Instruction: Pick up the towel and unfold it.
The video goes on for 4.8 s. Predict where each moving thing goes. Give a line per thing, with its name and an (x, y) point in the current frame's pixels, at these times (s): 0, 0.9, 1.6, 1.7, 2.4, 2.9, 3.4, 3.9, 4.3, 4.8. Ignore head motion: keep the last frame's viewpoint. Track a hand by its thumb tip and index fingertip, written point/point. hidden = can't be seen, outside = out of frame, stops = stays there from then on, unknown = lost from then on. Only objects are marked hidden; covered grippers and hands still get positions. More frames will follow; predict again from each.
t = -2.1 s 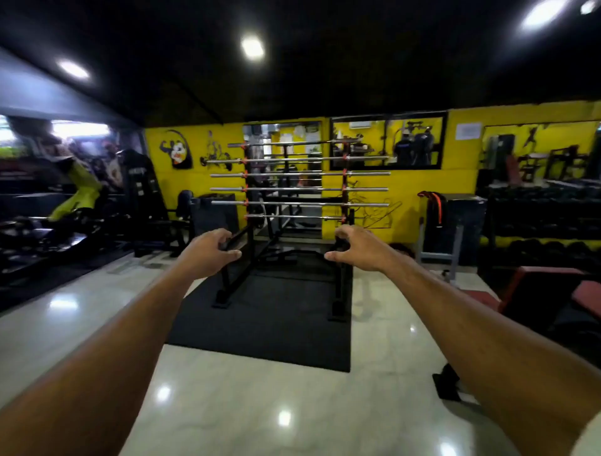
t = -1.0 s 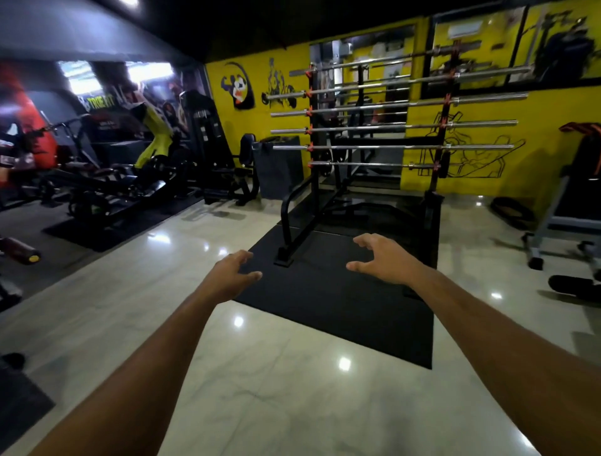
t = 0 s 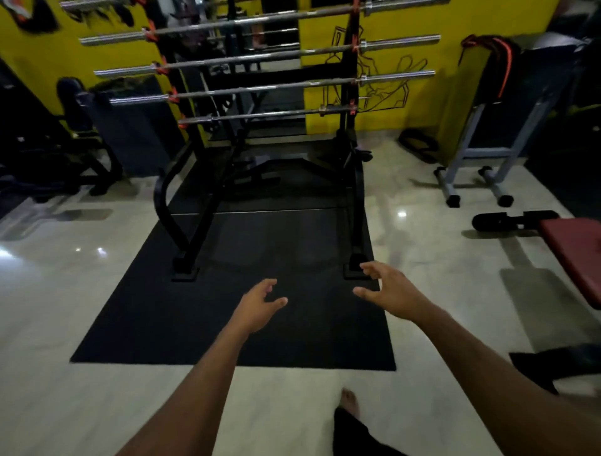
purple and black towel: (362, 156) (362, 156) (362, 156) (362, 156) (361, 155) (353, 121) (332, 98) (301, 98) (273, 83) (261, 74)
left hand: (287, 297)/(277, 278) (287, 178)/(286, 175) (321, 138)/(323, 134) (328, 137)/(331, 134) (349, 144)/(360, 140) (352, 109)/(356, 115) (330, 89)/(330, 92) (296, 83)/(297, 82) (258, 71)/(262, 69) (261, 67)/(248, 63)
right hand: (352, 289)/(360, 265) (333, 162)/(339, 160) (355, 141)/(360, 144) (356, 139)/(363, 143) (356, 146)/(371, 156) (348, 119)/(357, 119) (335, 95)/(334, 92) (306, 96)/(304, 93) (281, 77)/(284, 75) (249, 58)/(245, 53)

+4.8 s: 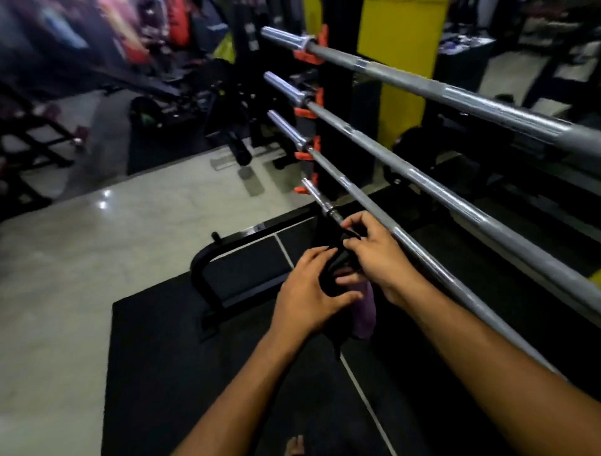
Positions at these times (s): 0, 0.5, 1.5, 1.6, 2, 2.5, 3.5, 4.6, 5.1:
purple and black towel: (347, 296) (272, 282) (242, 270) (239, 274) (244, 282) (248, 260) (311, 315) (289, 218) (313, 218)
left hand: (352, 290)/(337, 250) (244, 266)/(245, 258) (191, 243)/(191, 241) (186, 245)/(188, 241) (185, 264)/(184, 252) (180, 237)/(174, 213) (273, 327)/(276, 294) (218, 178)/(232, 160) (262, 186)/(282, 203)
right hand: (347, 243)/(339, 226) (303, 225)/(283, 228) (278, 218)/(263, 227) (270, 228)/(267, 227) (273, 230)/(276, 229) (273, 209)/(279, 209) (328, 304)/(329, 280) (355, 172)/(323, 167) (363, 171)/(344, 176)

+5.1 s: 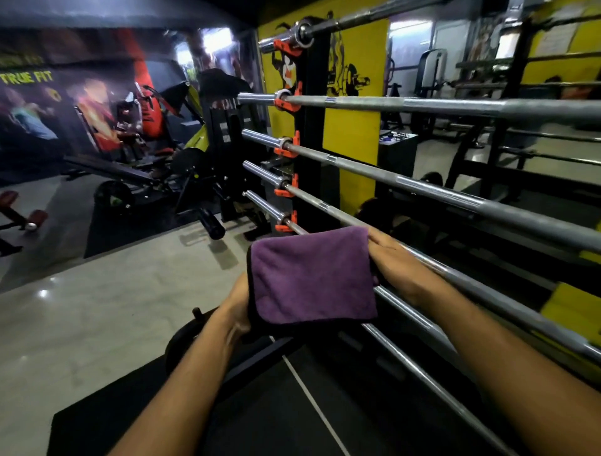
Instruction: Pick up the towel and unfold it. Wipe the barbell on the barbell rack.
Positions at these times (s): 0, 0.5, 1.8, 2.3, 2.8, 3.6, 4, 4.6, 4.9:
purple and black towel: (313, 279) (372, 324) outside hidden hidden hidden hidden hidden hidden
left hand: (269, 256)/(285, 269) (374, 328)/(360, 299) outside unknown
right hand: (353, 238)/(340, 243) (371, 280)/(371, 289) unknown

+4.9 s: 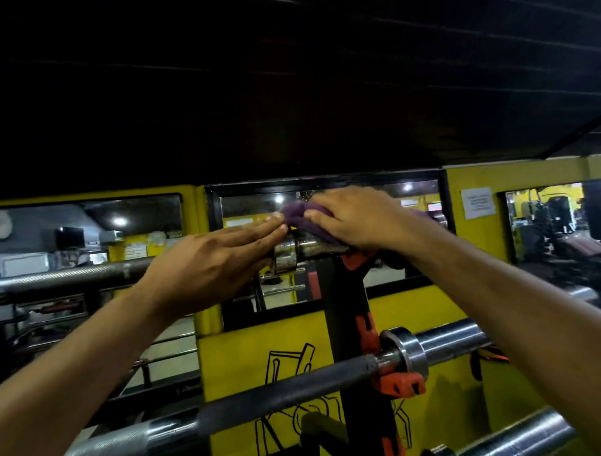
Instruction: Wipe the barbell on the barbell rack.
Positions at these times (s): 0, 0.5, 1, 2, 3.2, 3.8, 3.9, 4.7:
purple and black towel: (343, 228) (340, 226) (336, 227) (473, 274) (415, 254) (429, 305) (409, 313) (290, 302)
left hand: (264, 262)/(284, 225) (260, 247)/(281, 216) (262, 247)/(279, 215) (270, 235)/(279, 216) (275, 252)/(280, 219) (253, 264)/(272, 216) (228, 264)/(255, 219) (187, 273)/(222, 230)
right hand: (306, 212)/(310, 211) (326, 221)/(317, 209) (318, 228)/(305, 221) (520, 247)/(518, 238) (434, 211)/(446, 211) (449, 260)/(460, 251) (435, 271)/(453, 256) (324, 262)/(337, 261)

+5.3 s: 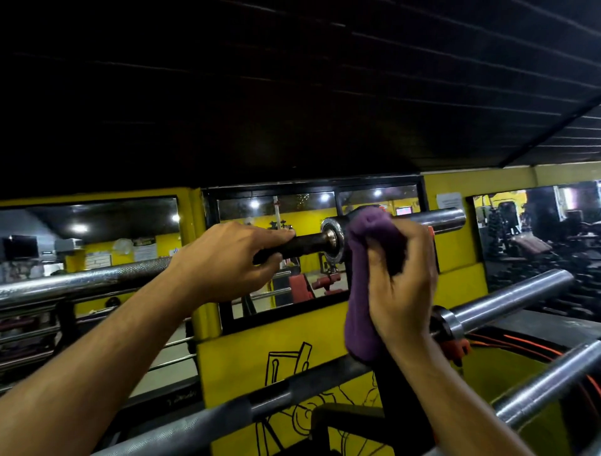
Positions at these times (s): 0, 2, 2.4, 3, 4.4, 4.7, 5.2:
purple and black towel: (366, 280) (364, 307) (374, 299) (392, 287) (334, 222) (312, 257) (315, 263)
left hand: (283, 248)/(300, 219) (287, 252)/(296, 229) (279, 254)/(295, 230) (284, 251)/(294, 228) (208, 291)/(231, 235) (138, 303)/(184, 256) (126, 300)/(173, 258)
right hand: (369, 241)/(376, 228) (405, 269)/(391, 263) unknown

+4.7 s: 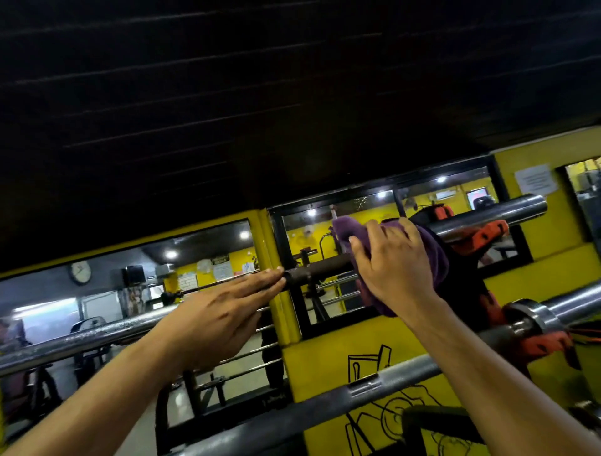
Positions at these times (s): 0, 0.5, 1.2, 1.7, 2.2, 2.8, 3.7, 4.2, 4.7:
purple and black towel: (385, 263) (388, 268) (368, 293) (333, 293) (322, 293) (315, 279) (253, 321) (272, 373) (298, 446)
left hand: (260, 312)/(284, 274) (250, 311)/(277, 277) (239, 312)/(272, 280) (211, 314)/(247, 276) (206, 313)/(241, 280) (198, 311)/(223, 276) (170, 325)/(194, 292) (157, 346)/(197, 289) (248, 381)/(268, 342)
right hand: (359, 238)/(369, 234) (354, 223)/(368, 226) (395, 256)/(399, 264) (298, 245)/(309, 238) (299, 249)/(316, 249) (293, 239)/(305, 235) (216, 289)/(245, 278) (268, 298)/(258, 306) (272, 328)/(260, 345)

